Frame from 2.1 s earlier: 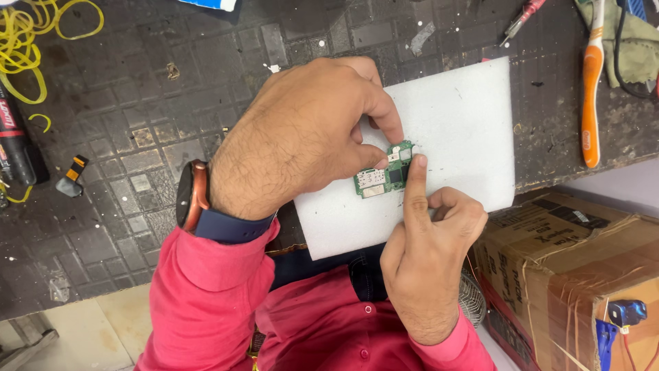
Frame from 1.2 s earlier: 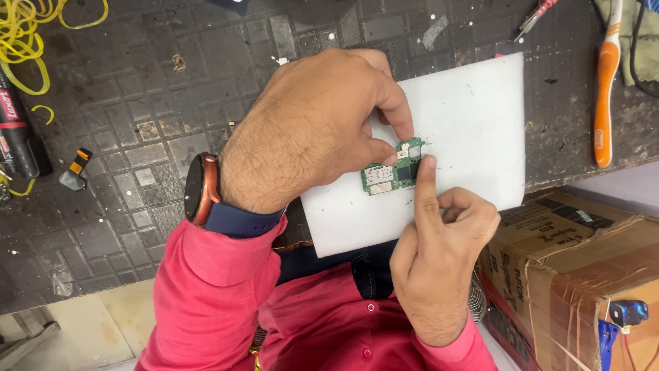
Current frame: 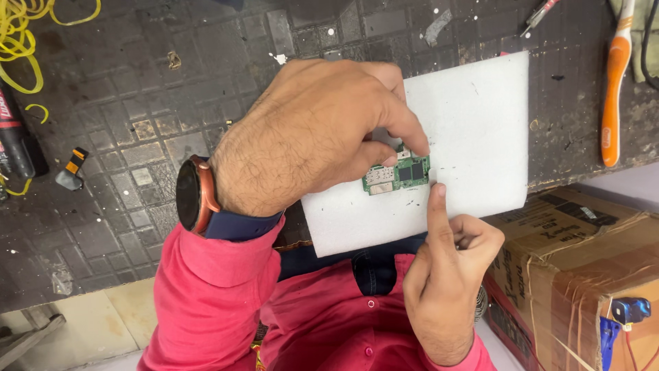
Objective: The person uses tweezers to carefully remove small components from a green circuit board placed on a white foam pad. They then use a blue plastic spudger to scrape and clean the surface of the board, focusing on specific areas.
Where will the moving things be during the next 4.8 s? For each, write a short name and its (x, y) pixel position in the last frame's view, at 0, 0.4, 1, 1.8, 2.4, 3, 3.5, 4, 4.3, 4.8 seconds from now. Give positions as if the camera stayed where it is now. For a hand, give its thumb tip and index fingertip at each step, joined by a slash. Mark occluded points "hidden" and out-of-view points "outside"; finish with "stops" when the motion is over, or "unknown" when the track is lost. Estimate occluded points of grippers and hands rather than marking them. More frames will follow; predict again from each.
metal tweezers: hidden hidden hidden hidden hidden hidden hidden (456, 217) (536, 255) (530, 131)
left hand: (388, 163)/(417, 145) (389, 162)/(423, 137) (431, 145)/(420, 132) (427, 144)/(412, 114) (429, 145)/(411, 114) (424, 150)/(407, 124) (424, 144)/(409, 129) (415, 141)/(417, 128) (418, 165)/(425, 137) (380, 206)/(437, 147)
right hand: (435, 252)/(436, 191) (434, 248)/(429, 186) (435, 249)/(428, 184) (433, 247)/(429, 182) (433, 249)/(432, 183) (433, 244)/(434, 185) (434, 245)/(437, 189) (447, 247)/(461, 204) (530, 254)/(529, 245) (501, 146)/(500, 142)

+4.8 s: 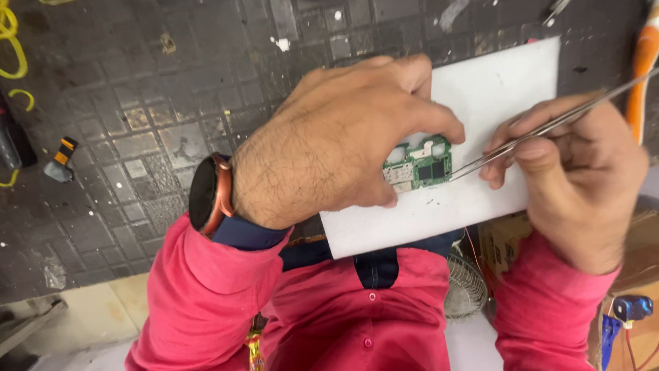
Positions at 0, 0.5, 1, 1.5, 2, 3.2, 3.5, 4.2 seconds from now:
green circuit board: (418, 165) (416, 165) (415, 161) (415, 159) (415, 153) (420, 149) (409, 160) (407, 162)
metal tweezers: (556, 124) (510, 104) (494, 85) (490, 91) (569, 103) (574, 152) (558, 144) (553, 148)
left hand: (387, 200)/(453, 138) (373, 187)/(444, 144) (389, 184)/(434, 132) (391, 187)/(439, 135) (383, 190)/(456, 130) (445, 153)/(446, 137) (425, 153)/(432, 132) (425, 153)/(426, 135)
right hand: (523, 139)/(520, 135) (503, 134)/(476, 127) (486, 126)/(459, 122) (486, 125)/(461, 123) (539, 107)/(553, 99) (541, 144)/(529, 134) (508, 132)/(503, 122) (496, 134)/(496, 127)

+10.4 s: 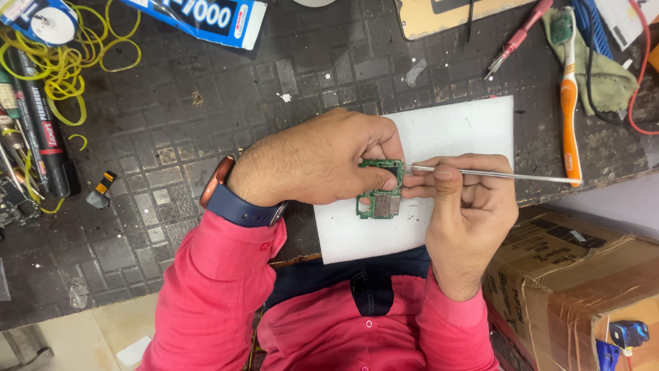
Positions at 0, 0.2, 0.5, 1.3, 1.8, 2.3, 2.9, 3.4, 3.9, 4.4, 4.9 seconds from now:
green circuit board: (380, 191) (379, 191) (380, 190) (362, 205) (363, 206) (376, 192) (381, 186) (399, 174) (413, 158) (418, 145) (385, 135)
metal tweezers: (492, 174) (492, 176) (494, 176) (478, 170) (478, 174) (493, 181) (497, 185) (499, 180) (500, 176) (504, 179) (486, 170)
left hand: (386, 185)/(384, 169) (387, 184)/(387, 167) (390, 185)/(390, 168) (378, 201)/(377, 187) (374, 206)/(374, 192) (388, 189)/(393, 179) (399, 151)/(410, 164) (392, 190)/(427, 150) (402, 162)/(421, 145) (375, 171)/(418, 163) (390, 149)/(406, 99)
right hand: (445, 161)/(450, 162) (441, 162)/(449, 162) (444, 162)/(453, 160) (436, 167)/(436, 161) (435, 171)/(437, 163) (463, 178)/(461, 165) (464, 179)/(464, 168) (466, 179)/(467, 168) (476, 183)/(471, 173) (473, 179)/(470, 173) (447, 171)/(448, 161)

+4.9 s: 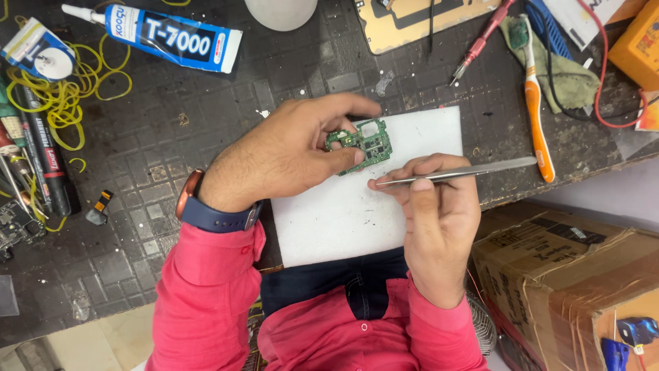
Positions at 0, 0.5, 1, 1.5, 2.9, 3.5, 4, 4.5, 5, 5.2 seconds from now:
green circuit board: (359, 145) (367, 165) (358, 179) (358, 180) (354, 183) (356, 182) (356, 182) (354, 178) stops
metal tweezers: (455, 173) (469, 154) (467, 170) (459, 169) (448, 174) (453, 168) (456, 171) (453, 165) (449, 171) (457, 171)
left hand: (365, 159)/(376, 112) (373, 165)/(368, 152) (359, 177)/(356, 154) (359, 177)/(354, 146) (359, 183)/(348, 155) (364, 178)/(347, 156) (369, 170)/(349, 155) (366, 166)/(348, 148) (366, 168)/(348, 151) (369, 163)/(346, 148)
right hand: (419, 176)/(420, 167) (437, 151)/(443, 144) (439, 168)/(427, 170) (427, 166)/(418, 170) (420, 171)/(410, 171) (421, 168)/(412, 170) (425, 168)/(416, 168) (424, 164)/(414, 168) (423, 169)/(413, 174) (430, 169)/(420, 172)

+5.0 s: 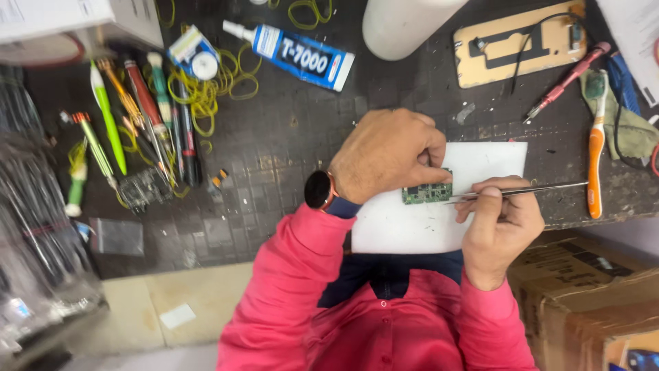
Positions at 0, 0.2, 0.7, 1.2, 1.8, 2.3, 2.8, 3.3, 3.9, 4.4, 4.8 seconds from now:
green circuit board: (427, 189) (427, 187) (429, 185) (439, 180) (433, 186) stops
metal tweezers: (515, 191) (522, 192) (520, 189) (519, 189) (511, 200) (506, 188) (501, 186) (511, 192) (508, 195) stops
left hand: (444, 180)/(430, 165) (447, 176)/(428, 161) (448, 176)/(428, 159) (410, 195)/(399, 159) (416, 209)/(408, 171) stops
right hand: (491, 186)/(481, 189) (497, 187)/(487, 188) (498, 184)/(487, 186) (497, 187)/(486, 188) (473, 192)/(474, 188) (473, 186)/(470, 179) (465, 187)/(467, 183) (479, 193)/(481, 186) (474, 191)/(478, 188) stops

